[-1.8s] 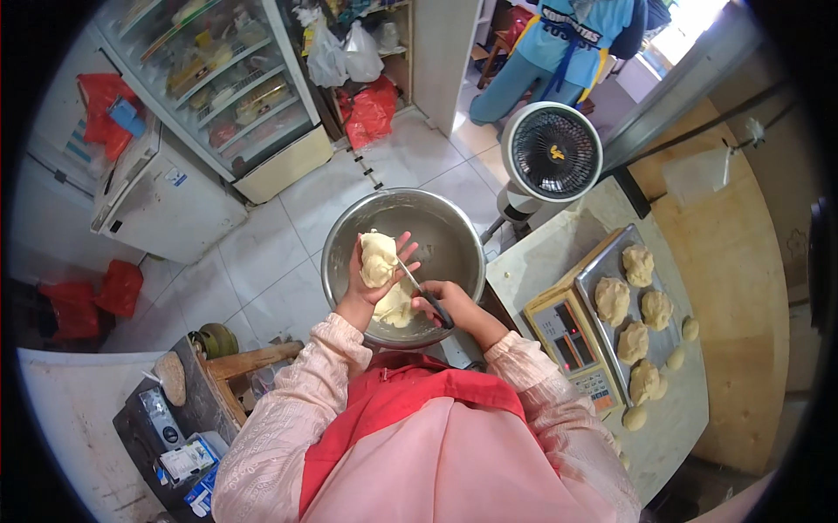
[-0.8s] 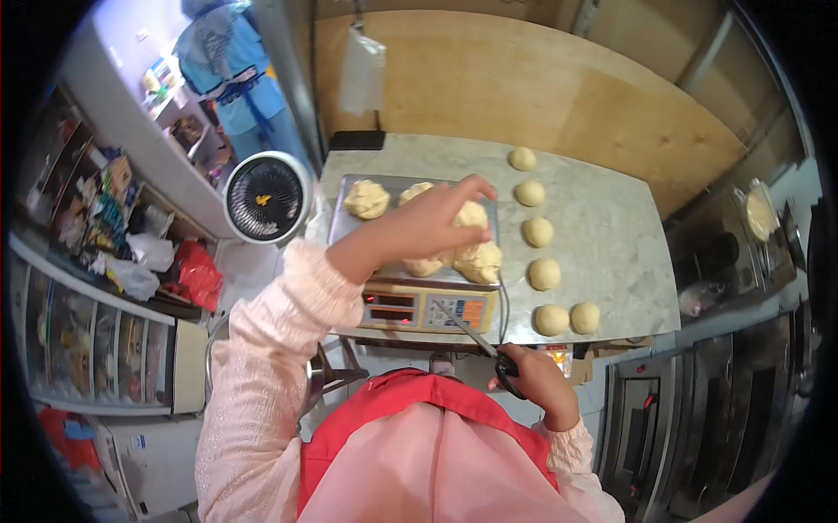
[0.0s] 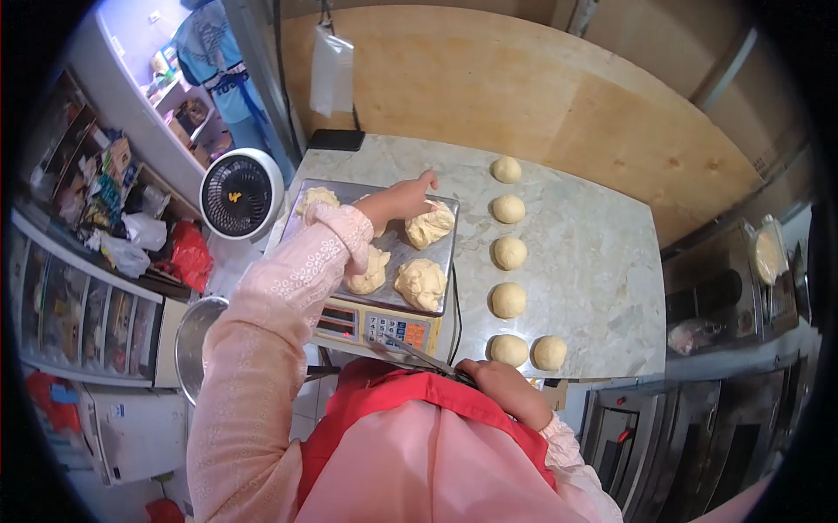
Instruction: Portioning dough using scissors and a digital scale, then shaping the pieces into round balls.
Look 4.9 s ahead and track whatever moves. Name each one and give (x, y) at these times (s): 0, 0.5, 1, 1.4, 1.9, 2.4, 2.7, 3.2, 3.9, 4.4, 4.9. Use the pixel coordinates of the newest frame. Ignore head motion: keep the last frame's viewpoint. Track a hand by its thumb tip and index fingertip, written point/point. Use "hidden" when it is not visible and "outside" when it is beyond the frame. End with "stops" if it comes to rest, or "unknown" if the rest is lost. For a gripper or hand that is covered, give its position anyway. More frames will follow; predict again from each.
black-handled scissors: (439, 365) (424, 359) (451, 339) (506, 271) (470, 236) (477, 232) (476, 229) (467, 228) (491, 253) (475, 239) (494, 293)
small scrap of dough: hidden hidden hidden hidden hidden (432, 187) (426, 189) (429, 189) (424, 182) (420, 177) (419, 350)
left hand: (434, 212)/(437, 185) (349, 272)/(353, 270) (368, 354)/(375, 355) (408, 213)/(428, 191) (426, 210)/(430, 201) (424, 194)/(424, 183) (421, 188)/(421, 180) (423, 187)/(425, 179) (420, 202)/(425, 189) (428, 182)/(421, 177) (422, 306)/(439, 330)
right hand: (469, 383)/(463, 370) (450, 372)/(441, 355) (477, 359)/(464, 335) (503, 318)/(521, 268) (468, 281)/(487, 230) (487, 262)/(502, 244) (481, 267)/(497, 226) (477, 256)/(490, 239) (486, 287)/(506, 264) (478, 275)/(495, 235) (498, 336)/(504, 291)

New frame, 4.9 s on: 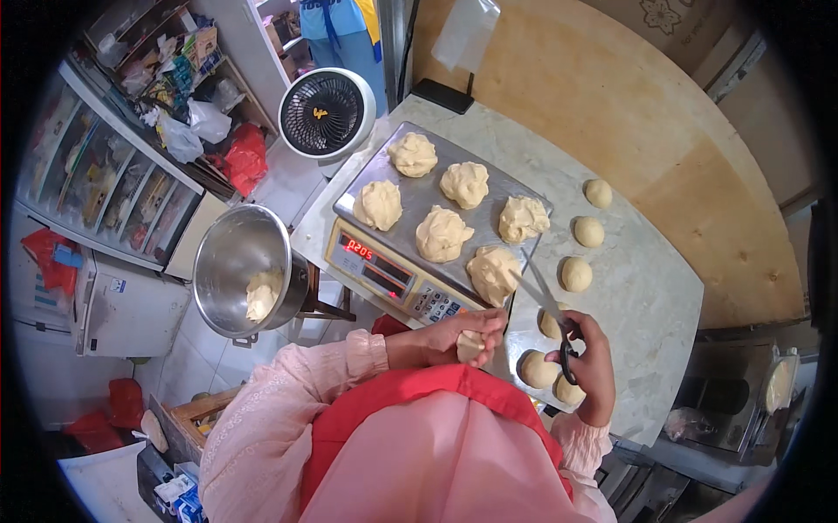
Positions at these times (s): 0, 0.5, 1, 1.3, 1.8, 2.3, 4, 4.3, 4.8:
black-handled scissors: (557, 314) (566, 270) (554, 252) (558, 252) (512, 356) (521, 370) (283, 305) (245, 275) (233, 287)
small scrap of dough: (470, 345) (474, 339) (469, 340) (458, 343) (455, 334) (439, 327) hidden hidden hidden
left hand: (491, 302)/(498, 332) (458, 294)/(481, 316) (458, 300)/(475, 318) (456, 304)/(469, 318) (463, 304)/(497, 306) (445, 294)/(444, 310) (276, 307)/(262, 286) (284, 306)/(279, 304) (218, 269)/(221, 270)
right hand: (543, 358)/(566, 316) (542, 302)/(578, 271) (535, 281)/(562, 265) (542, 281)/(565, 268) (519, 396)/(516, 364) (528, 408)/(521, 376) (366, 354)/(371, 340) (321, 328)/(322, 310) (274, 301)/(276, 300)

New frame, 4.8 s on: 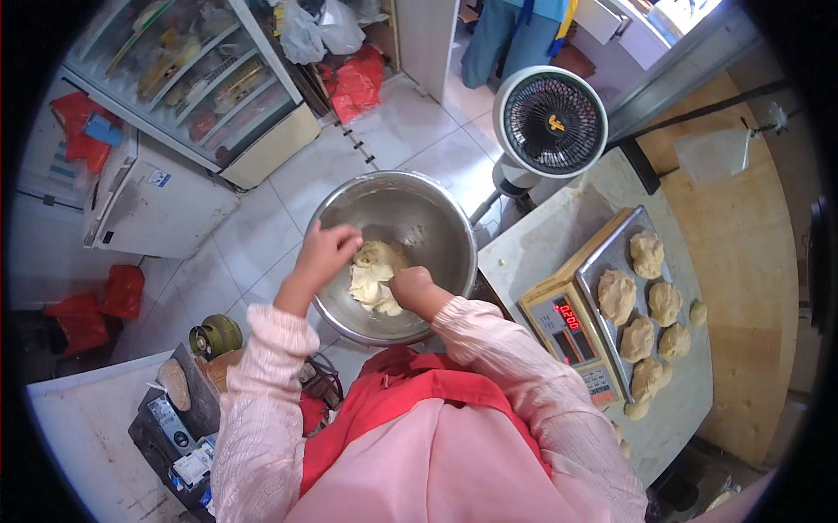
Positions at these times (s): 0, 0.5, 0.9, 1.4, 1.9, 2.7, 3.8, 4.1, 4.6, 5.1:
black-handled scissors: (389, 284) (403, 299) (479, 346) hidden hidden hidden hidden hidden hidden hidden
lump of pale dough: (647, 378) (647, 378) (647, 378) (647, 378) (645, 366) (626, 435) (622, 437) (618, 433) (630, 434) (612, 441)
left hand: (359, 242)/(358, 240) (416, 336)/(408, 338) (529, 393)/(510, 404) (581, 441)/(560, 449) (576, 438)/(564, 443) (636, 421)/(644, 406) (641, 411)/(642, 409) (631, 411)/(632, 408) (640, 399)/(636, 403) (632, 399)/(636, 397)
right hand: (404, 293)/(402, 290) (410, 307)/(411, 302) (553, 398)/(576, 376) (555, 402)/(580, 380) (630, 367)/(655, 358) (626, 463)/(660, 446) (645, 438)/(648, 420) (645, 435)/(643, 420) (609, 451)/(651, 436) (618, 443)/(618, 425)

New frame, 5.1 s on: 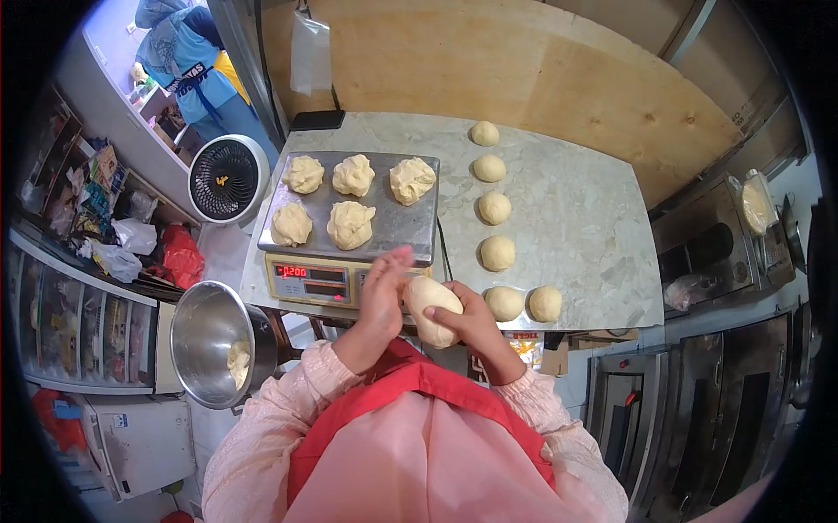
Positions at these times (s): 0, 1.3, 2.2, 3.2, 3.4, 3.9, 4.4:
lump of pale dough: (433, 311) (442, 301) (434, 286) (433, 283) (447, 293) (448, 299) (442, 305)
left hand: (403, 264)/(410, 257) (388, 269)/(403, 260) (418, 259)/(429, 256) (403, 259)/(411, 256) (426, 269)/(437, 269) (437, 267)/(463, 271) (437, 268)/(471, 263)
right hand: (430, 308)/(430, 293) (481, 268)/(464, 257) (441, 311)/(466, 263) (465, 306)/(475, 267) (483, 285)/(466, 262) (484, 272)/(484, 248) (448, 289)/(456, 247)

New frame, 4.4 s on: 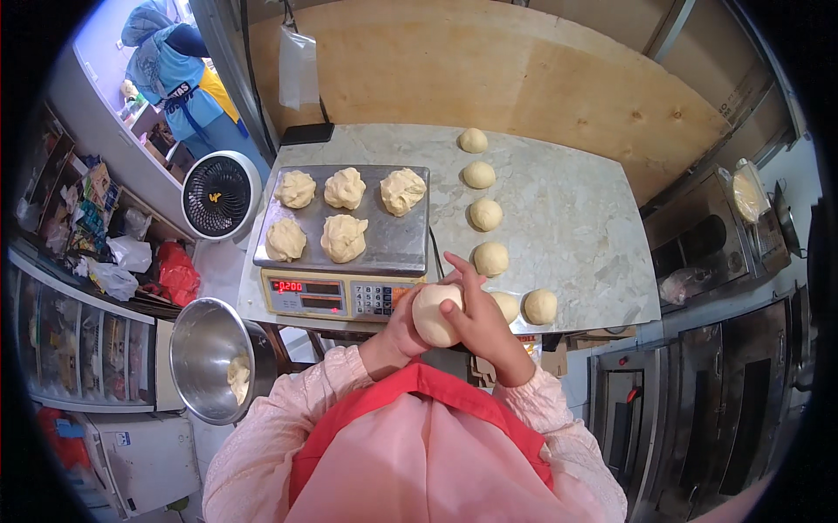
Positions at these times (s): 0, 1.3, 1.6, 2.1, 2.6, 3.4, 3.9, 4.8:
lump of pale dough: (437, 314) (461, 299) (463, 317) (464, 309) (453, 286) (459, 308) (486, 303) (535, 259)
left hand: (431, 278)/(464, 271) (444, 274)/(466, 264) (452, 272)/(477, 269) (441, 273)/(472, 251) (427, 259)/(452, 246) (442, 283)/(458, 264) (459, 283)/(471, 268) (393, 323)/(417, 320)
right hand: (443, 298)/(449, 256) (475, 288)/(490, 258) (464, 290)/(476, 253) (480, 307)/(497, 263) (493, 299)/(509, 266) (484, 290)/(481, 267) (497, 298)/(491, 268) (523, 271)/(524, 245)

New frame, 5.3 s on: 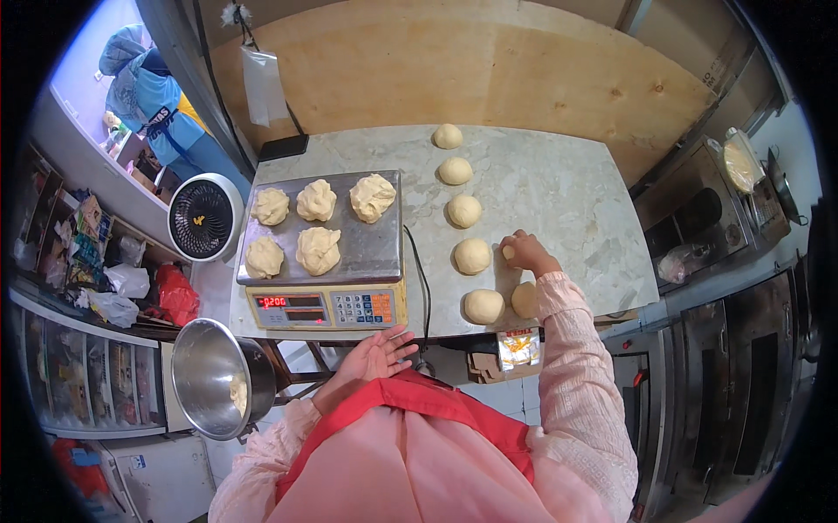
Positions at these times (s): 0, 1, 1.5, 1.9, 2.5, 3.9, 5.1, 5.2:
lump of pale dough: (318, 250) (316, 241) (374, 252) (413, 280) (397, 289) (408, 296) (416, 292) (417, 293)
left hand: (379, 331)/(402, 327) (309, 237)/(309, 220) (353, 256)/(362, 218) (399, 287)/(393, 253) (353, 267)/(376, 263) (377, 259)/(391, 271) (381, 255)/(394, 257) (385, 255)/(400, 257)
right hand: (509, 262)/(501, 248) (459, 342)/(454, 315) (402, 331)/(427, 261) (415, 291)/(447, 241) (435, 289)/(434, 259) (417, 301)/(435, 256) (432, 298)/(435, 270) (437, 295)/(437, 269)

